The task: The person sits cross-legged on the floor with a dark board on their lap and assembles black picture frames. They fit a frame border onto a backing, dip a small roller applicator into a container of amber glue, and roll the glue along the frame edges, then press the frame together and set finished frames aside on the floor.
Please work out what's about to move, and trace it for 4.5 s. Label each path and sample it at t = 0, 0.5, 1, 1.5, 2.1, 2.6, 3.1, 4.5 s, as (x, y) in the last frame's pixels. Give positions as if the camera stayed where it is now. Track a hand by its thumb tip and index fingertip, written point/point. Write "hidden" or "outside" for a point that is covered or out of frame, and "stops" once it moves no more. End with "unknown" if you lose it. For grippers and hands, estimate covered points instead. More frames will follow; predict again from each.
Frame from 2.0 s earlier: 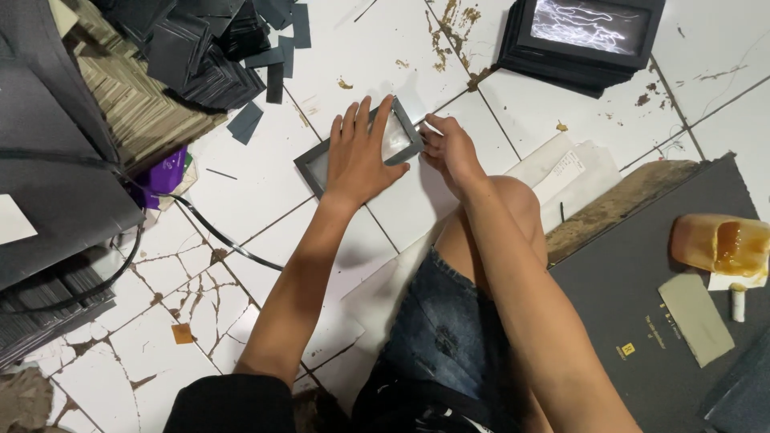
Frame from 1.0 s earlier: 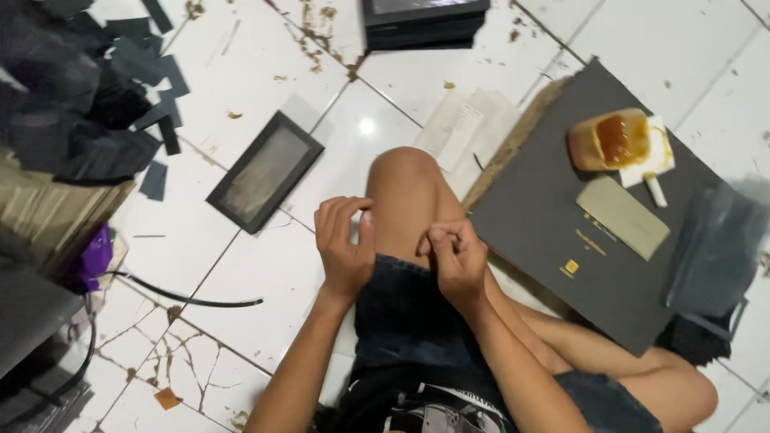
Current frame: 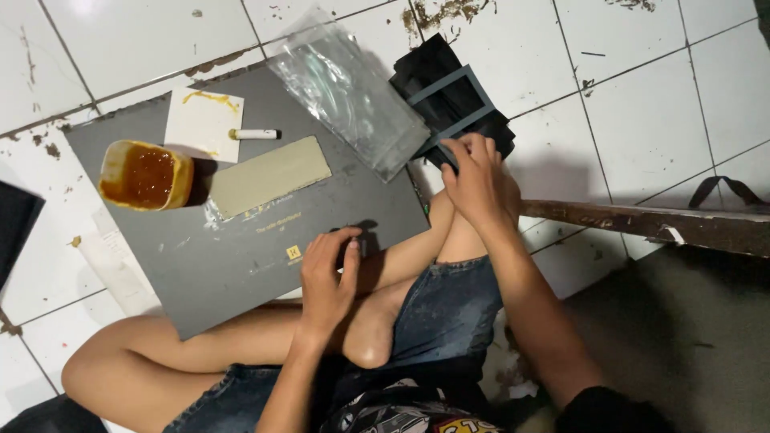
blue-grey cardboard frame border: (451, 111) (524, 111) (432, 230) (328, 223) stops
small white glue applicator: (255, 135) (255, 135) (255, 135) (255, 135) (255, 135) (294, 121) (294, 119) (284, 129)
plastic tub of amber glue: (146, 176) (146, 176) (146, 176) (146, 176) (146, 176) (146, 176) (201, 140) (200, 137)
left hand: (353, 242)/(362, 233) (365, 243)/(376, 238) (265, 274)/(273, 255) (295, 270)/(279, 238) (289, 261)/(272, 225) (228, 199)/(136, 174) (242, 167)/(159, 141) (225, 163)/(160, 141)
right hand: (443, 168)/(443, 145) (507, 144)/(515, 133) (432, 220)/(436, 206) (365, 230)/(379, 192) (364, 240)/(382, 194) (305, 129)/(300, 115) (312, 115)/(301, 113) (303, 122)/(291, 120)

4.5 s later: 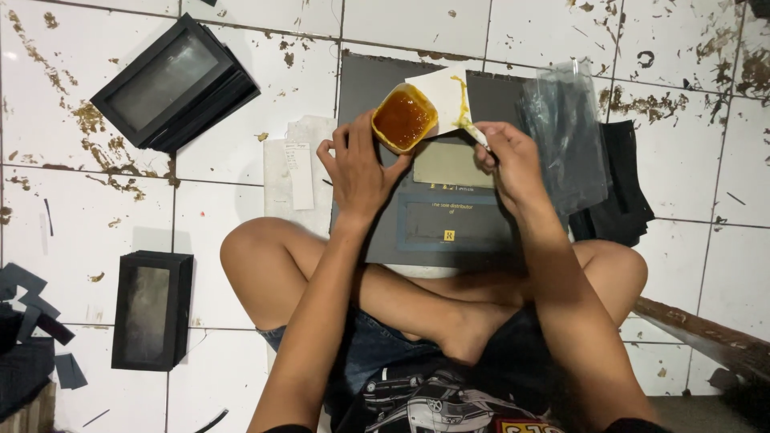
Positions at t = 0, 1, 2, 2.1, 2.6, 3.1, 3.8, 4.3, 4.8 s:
small white glue applicator: (476, 133) (415, 117) (559, 206) (587, 224) (573, 212) (529, 202) (487, 201) (491, 202) (518, 201)
left hand: (410, 146)/(376, 111) (413, 152)/(376, 112) (405, 162)/(375, 111) (397, 170)/(368, 123) (401, 209)/(396, 188) (410, 217)/(408, 204) (406, 217)/(404, 205) stops
right hand: (490, 132)/(476, 127) (410, 117)/(413, 107) (578, 199)/(563, 209) (607, 216)/(594, 232) (595, 223)/(587, 214) (537, 206)/(537, 201) (492, 205)/(491, 201) (494, 207)/(494, 202) (528, 207)/(527, 200)

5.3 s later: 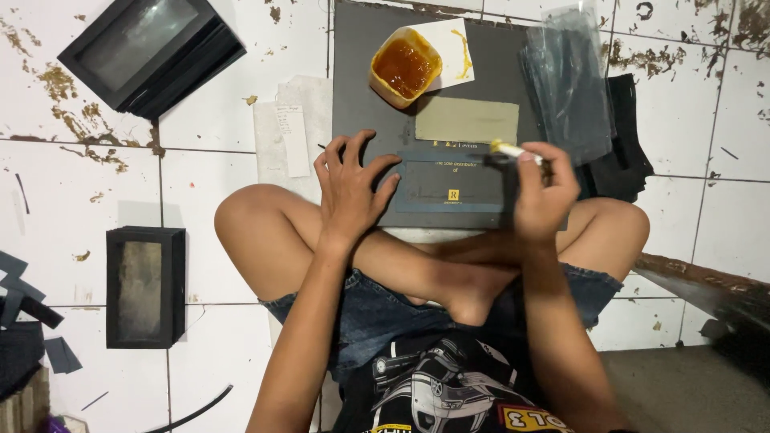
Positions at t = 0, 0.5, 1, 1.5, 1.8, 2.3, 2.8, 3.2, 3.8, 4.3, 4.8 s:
small white glue applicator: (513, 150) (560, 152) (442, 81) (428, 61) (432, 93) (489, 156) (493, 152) (470, 154) (435, 153) (416, 154) (446, 151)
left hand: (396, 176)/(396, 163) (398, 174)/(398, 160) (396, 173)/(396, 155) (394, 173)/(395, 157) (395, 173)/(394, 150) (396, 171)/(398, 153) (403, 176)/(403, 159) (403, 177)/(403, 158) (402, 179)/(400, 159) (400, 182)/(388, 147) (401, 181)/(391, 150)
right hand: (522, 155)/(524, 146) (585, 155)/(584, 149) (447, 85)/(452, 73) (424, 53)/(429, 50) (428, 95)/(432, 87) (503, 147)/(502, 146) (504, 147)/(503, 146) (479, 150)/(480, 147) (440, 149)/(441, 146) (424, 153)/(424, 149) (466, 148)/(462, 143)

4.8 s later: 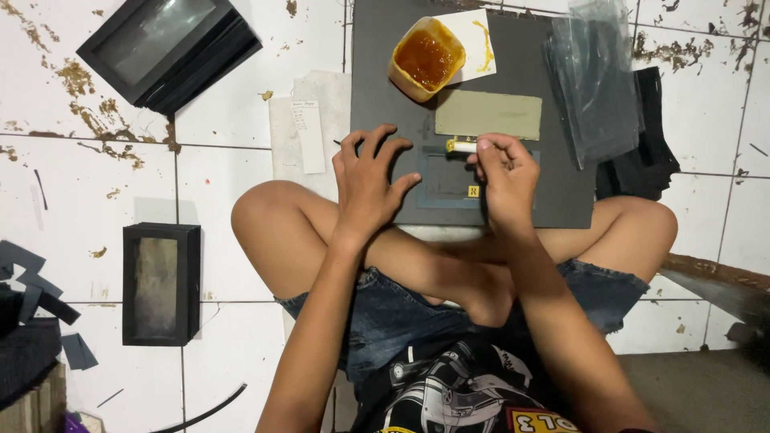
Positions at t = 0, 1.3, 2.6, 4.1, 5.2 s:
small white glue applicator: (464, 147) (446, 181) (448, 200) (467, 102) (554, 168)
left hand: (419, 177)/(409, 147) (419, 145)/(401, 134) (421, 144)/(404, 132) (415, 133)/(408, 126) (524, 153)/(531, 141)
right hand: (484, 144)/(480, 138) (452, 178)/(450, 178) (454, 198)/(454, 197) (471, 91)/(472, 89) (557, 173)/(563, 165)

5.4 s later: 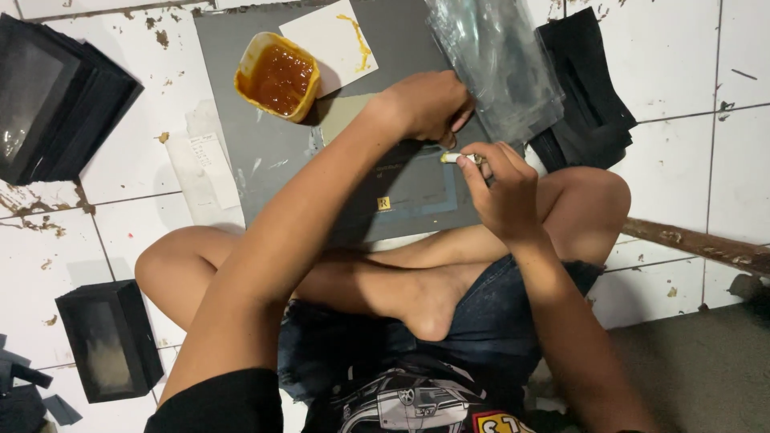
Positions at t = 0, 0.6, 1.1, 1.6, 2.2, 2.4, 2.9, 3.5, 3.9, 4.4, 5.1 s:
small white glue applicator: (458, 158) (458, 165) (456, 169) (456, 168) (459, 199) (463, 188) (457, 197) (472, 227) (532, 200) (259, 73) (372, 158)
left hand: (442, 145)/(445, 132) (440, 140)/(447, 127) (440, 138)/(446, 125) (439, 135)/(445, 123) (442, 136)/(446, 120) (440, 134)/(446, 117) (440, 133)/(445, 116) (438, 121)/(442, 122) (313, 186)/(315, 180) (286, 195)/(277, 185) (281, 188)/(274, 181)
right hand: (464, 163)/(465, 154) (460, 168)/(463, 163) (459, 168)/(460, 165) (461, 167)/(461, 164) (461, 200)/(462, 198) (467, 189)/(468, 186) (457, 199)/(458, 196) (489, 229)/(489, 224) (555, 208)/(557, 200) (261, 74)/(258, 62) (383, 153)/(382, 147)

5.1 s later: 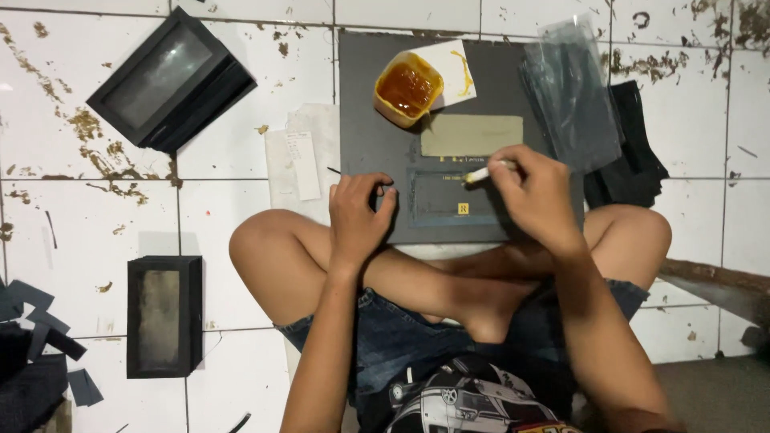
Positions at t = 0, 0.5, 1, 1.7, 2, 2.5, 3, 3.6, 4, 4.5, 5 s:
small white glue applicator: (482, 174) (542, 217) (516, 216) (462, 217) (437, 217) (443, 221) (526, 218) (542, 161) (496, 89) (521, 83) (521, 83)
left hand: (394, 191)/(392, 183) (417, 222)/(414, 200) (419, 222)/(416, 202) (416, 223)/(413, 201) (414, 223)/(411, 201) (414, 224)/(410, 199) (417, 226)/(414, 201) (413, 206)/(416, 199) (407, 205)/(411, 199) (525, 185)/(524, 170) (588, 156)/(608, 117)
right hand: (494, 171)/(494, 167) (552, 219)/(551, 214) (521, 217)/(521, 213) (467, 217)/(465, 216) (443, 217)/(441, 215) (446, 223)/(443, 221) (529, 223)/(531, 222) (542, 175)/(550, 170) (504, 106)/(505, 98) (611, 147)/(646, 131) (621, 143)/(630, 127)

